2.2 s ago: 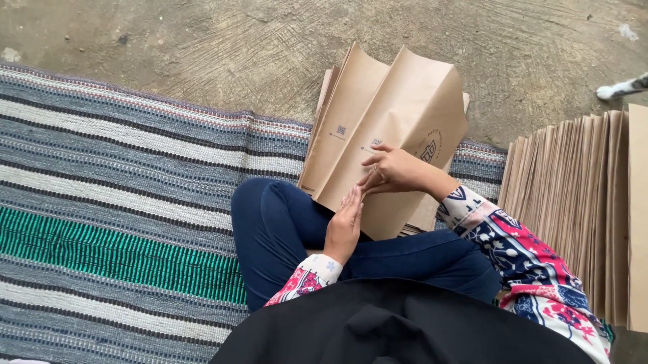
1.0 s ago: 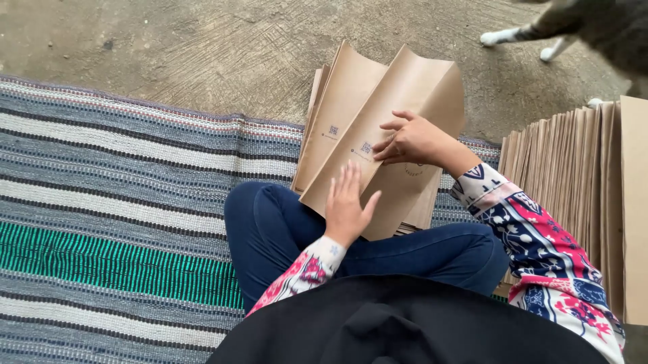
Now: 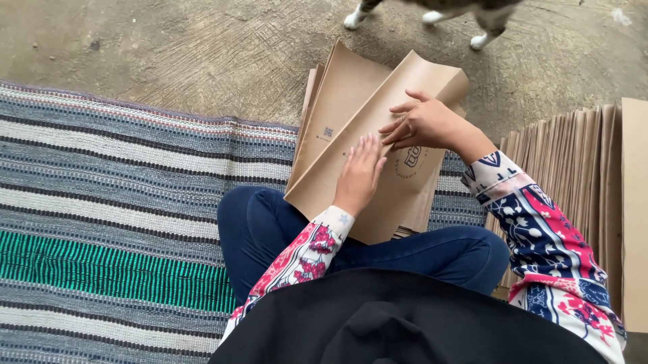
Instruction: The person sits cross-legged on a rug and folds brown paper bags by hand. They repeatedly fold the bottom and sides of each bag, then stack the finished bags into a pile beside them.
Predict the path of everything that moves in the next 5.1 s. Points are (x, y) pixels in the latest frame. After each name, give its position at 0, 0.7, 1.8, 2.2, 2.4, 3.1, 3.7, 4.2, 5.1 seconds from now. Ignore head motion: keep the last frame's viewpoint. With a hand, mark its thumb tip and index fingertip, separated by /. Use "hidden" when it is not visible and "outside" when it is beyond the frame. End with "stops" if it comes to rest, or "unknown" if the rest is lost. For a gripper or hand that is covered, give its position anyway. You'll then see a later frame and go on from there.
left hand: (385, 160)/(379, 137) (382, 162)/(383, 143) (390, 155)/(391, 135) (388, 159)/(390, 137) (388, 162)/(392, 140) (394, 152)/(398, 132) (394, 153)/(399, 132) (362, 195)/(356, 178) (340, 196)/(339, 192)
right hand: (395, 151)/(384, 142) (404, 137)/(395, 128) (416, 130)/(405, 121) (417, 127)/(410, 121) (431, 118)/(421, 110) (458, 99)/(444, 90) (462, 85)/(449, 86) (453, 82)/(444, 79) (418, 63)/(446, 23)

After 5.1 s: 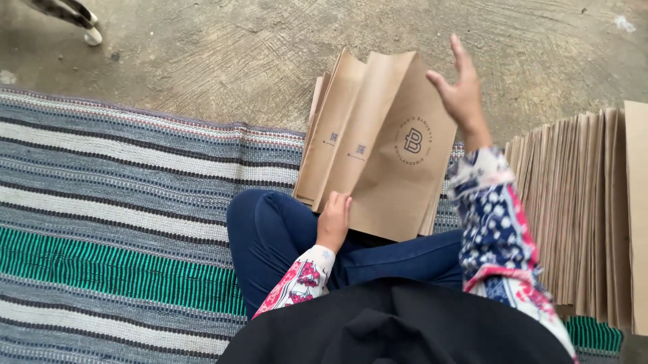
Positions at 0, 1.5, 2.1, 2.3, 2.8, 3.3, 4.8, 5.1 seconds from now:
brown paper bag with round logo: (390, 147) (379, 137) (375, 139) (373, 139) (376, 138) stops
left hand: (350, 200)/(349, 197) (338, 176)/(332, 155) (340, 188)/(340, 155) (339, 191)/(343, 157) (353, 203)/(337, 156) (346, 200)/(343, 158) (340, 194)/(337, 158) (335, 187)/(327, 147)
right hand: (426, 72)/(453, 35) (358, 169)/(385, 148) (354, 173)/(375, 147) (344, 168)/(367, 145) (346, 153)/(368, 143) (367, 98)/(386, 83) (371, 83)/(373, 64) (363, 91)/(361, 69)

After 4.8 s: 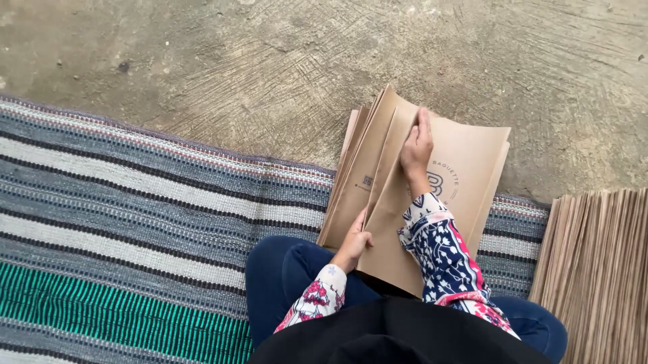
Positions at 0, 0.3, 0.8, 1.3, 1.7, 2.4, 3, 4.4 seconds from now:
left hand: (371, 249)/(369, 205) (370, 245)/(363, 197) (369, 239)/(364, 203) (364, 235)/(365, 205) (372, 234)/(375, 206) (382, 265)/(382, 217) stops
right hand: (417, 128)/(421, 107) (406, 133)/(407, 110) (394, 134)/(396, 112) (392, 134)/(394, 115) (395, 133)/(396, 113) (394, 131)/(396, 111) (378, 162)/(389, 142) (382, 141)/(391, 121)

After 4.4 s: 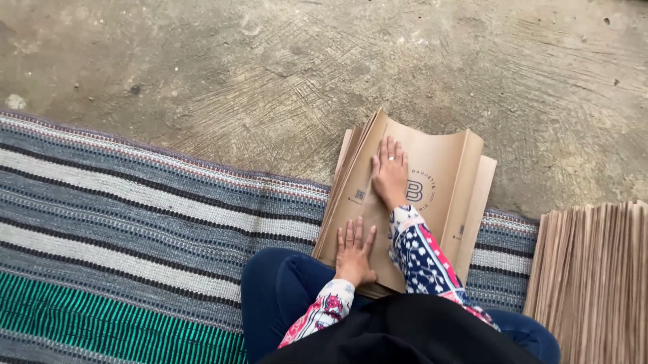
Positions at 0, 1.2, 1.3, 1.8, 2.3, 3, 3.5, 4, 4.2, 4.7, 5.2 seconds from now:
brown paper bag with round logo: (413, 205) (415, 214) (415, 215) (417, 213) (415, 210) (414, 210) (421, 219) (417, 214) (415, 212) (414, 208) (420, 210)
left hand: (374, 273)/(374, 226) (353, 281)/(349, 261) (352, 282)/(347, 264) (357, 285)/(351, 266) (359, 283)/(353, 266) (358, 285)/(351, 268) (424, 284)/(411, 266) (392, 270)/(385, 257) (399, 273)/(383, 260) (391, 269)/(379, 255) (399, 278)/(390, 249)
right hand: (374, 156)/(382, 138) (343, 259)/(358, 218) (344, 263)/(358, 219) (351, 246)/(358, 216) (346, 229)/(357, 203) (440, 249)/(452, 247) (447, 261)/(446, 258) (421, 264)/(409, 259) (425, 269)/(418, 263) (412, 275)/(419, 261) (416, 272)/(416, 260)

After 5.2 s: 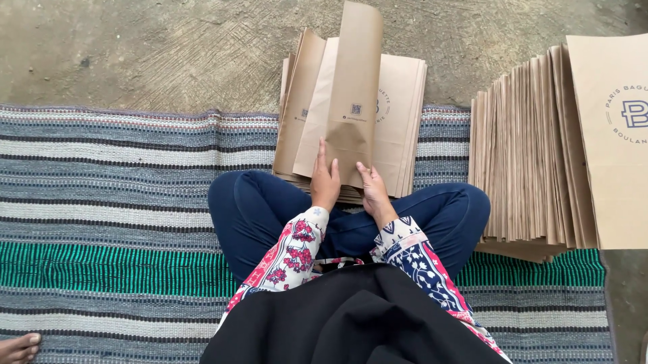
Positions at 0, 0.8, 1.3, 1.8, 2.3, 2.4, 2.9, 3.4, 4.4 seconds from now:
brown paper bag with round logo: (343, 101) (336, 107) (339, 106) (346, 106) (346, 110) (346, 110) (347, 111) stops
left hand: (335, 162)/(321, 138) (357, 186)/(353, 153) (355, 184)/(353, 155) (355, 188)/(367, 163) (364, 183)/(368, 163) (363, 182)/(368, 162) (364, 183)/(368, 161) stops
right hand: (356, 162)/(358, 156) (358, 174)/(359, 162) (360, 174)/(364, 160) (369, 133)/(377, 126) (362, 139)/(372, 130) (362, 138)/(371, 129) (373, 128)/(378, 123) (382, 108)/(385, 110) (381, 95)/(389, 88)

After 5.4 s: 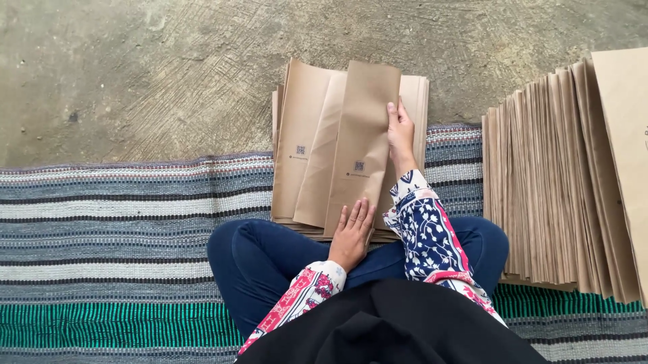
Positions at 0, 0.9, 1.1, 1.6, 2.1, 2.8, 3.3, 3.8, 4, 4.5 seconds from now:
left hand: (375, 229)/(376, 206) (373, 228)/(376, 204) (373, 227)/(377, 204) (371, 226)/(377, 204) (367, 229)/(382, 208) (362, 231)/(381, 208) (377, 214)/(374, 214) (359, 192)/(361, 158) (360, 194)/(363, 161) (377, 203)/(366, 164)
right hand: (392, 102)/(400, 94) (403, 89)/(399, 87) (403, 85)/(404, 82) (403, 82)/(399, 78) (413, 83)/(406, 88) (403, 109)/(396, 122) (378, 148)/(392, 149) (369, 153)/(389, 151) (369, 156)/(387, 149) (369, 162)/(388, 152)

